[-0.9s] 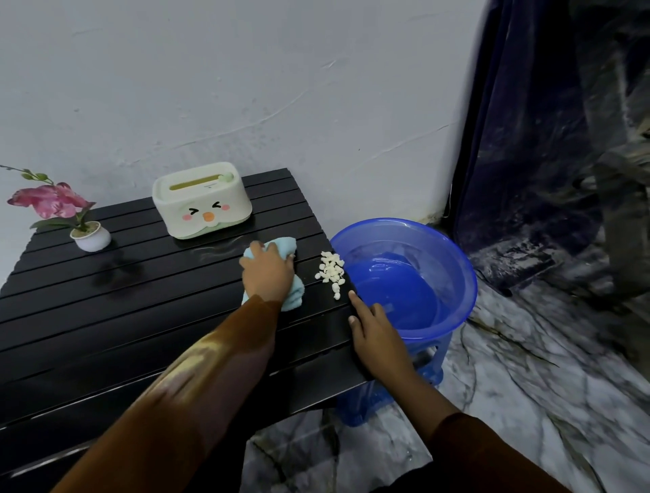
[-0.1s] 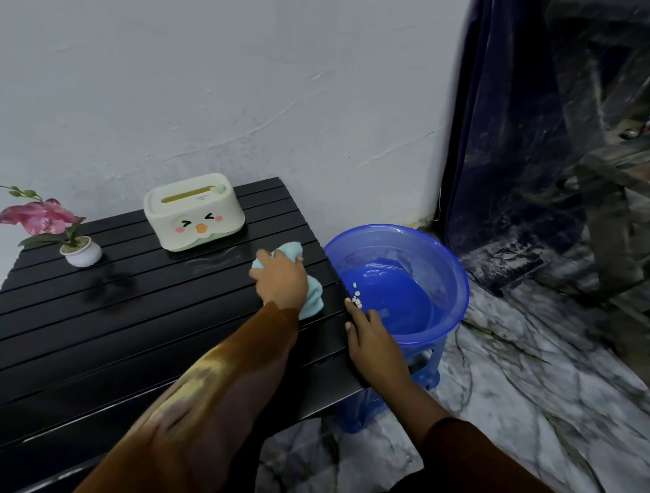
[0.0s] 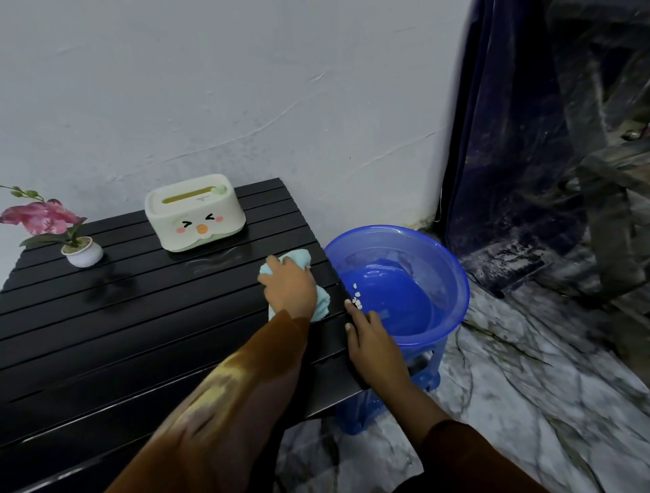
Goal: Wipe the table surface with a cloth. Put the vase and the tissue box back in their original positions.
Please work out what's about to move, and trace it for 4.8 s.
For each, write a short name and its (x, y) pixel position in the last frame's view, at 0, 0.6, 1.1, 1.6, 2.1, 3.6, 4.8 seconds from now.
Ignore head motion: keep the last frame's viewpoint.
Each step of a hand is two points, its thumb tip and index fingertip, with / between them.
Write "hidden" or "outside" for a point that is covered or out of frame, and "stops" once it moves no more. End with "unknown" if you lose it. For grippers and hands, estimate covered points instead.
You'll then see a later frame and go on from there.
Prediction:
light blue cloth: (298, 286) (301, 273) (181, 325) outside outside outside outside
small white vase with pink orchid: (83, 253) (83, 253) (83, 253) (83, 253) (83, 253) (80, 255) (76, 308)
left hand: (304, 264)/(286, 265) (309, 249)/(293, 244) (197, 289)/(182, 281) outside outside (3, 328)/outside (0, 356)/outside
right hand: (346, 320)/(348, 293) (334, 323)/(346, 294) (333, 327)/(346, 298) (332, 328)/(347, 301) (331, 328)/(345, 301) (65, 270)/(97, 241) (45, 312)/(87, 297)

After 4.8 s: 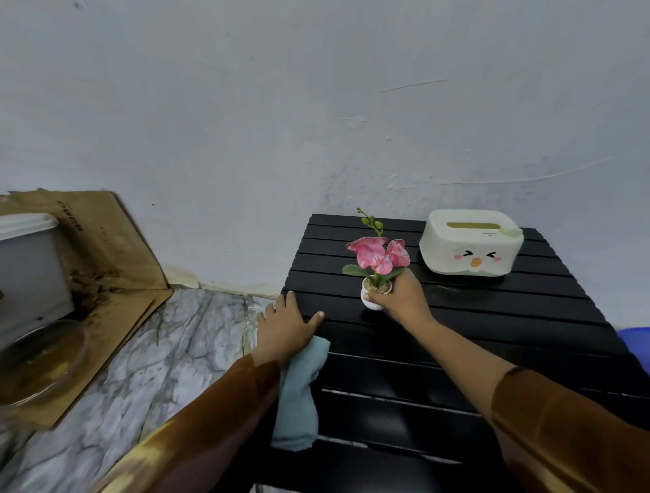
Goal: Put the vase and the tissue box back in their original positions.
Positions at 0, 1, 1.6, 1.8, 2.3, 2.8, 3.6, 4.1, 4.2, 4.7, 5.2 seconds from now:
small white vase with pink orchid: (375, 296) (379, 310) stops
cream tissue box with cartoon face: (471, 243) (471, 243) (471, 243) (471, 243) (473, 241) (482, 247) (494, 309) (485, 311) stops
left hand: (321, 310)/(288, 288) (317, 337)/(296, 319) (460, 318)/(441, 302) (475, 292)/(441, 270) (481, 262)/(424, 230) (474, 263)/(442, 240) (482, 337)/(433, 295) (468, 337)/(426, 296) stops
right hand: (362, 291)/(375, 287) (390, 329)/(406, 303) (509, 337)/(513, 316) (522, 302)/(530, 282) (497, 262)/(523, 232) (506, 264)/(518, 240) (529, 338)/(544, 301) (516, 341)/(537, 306) stops

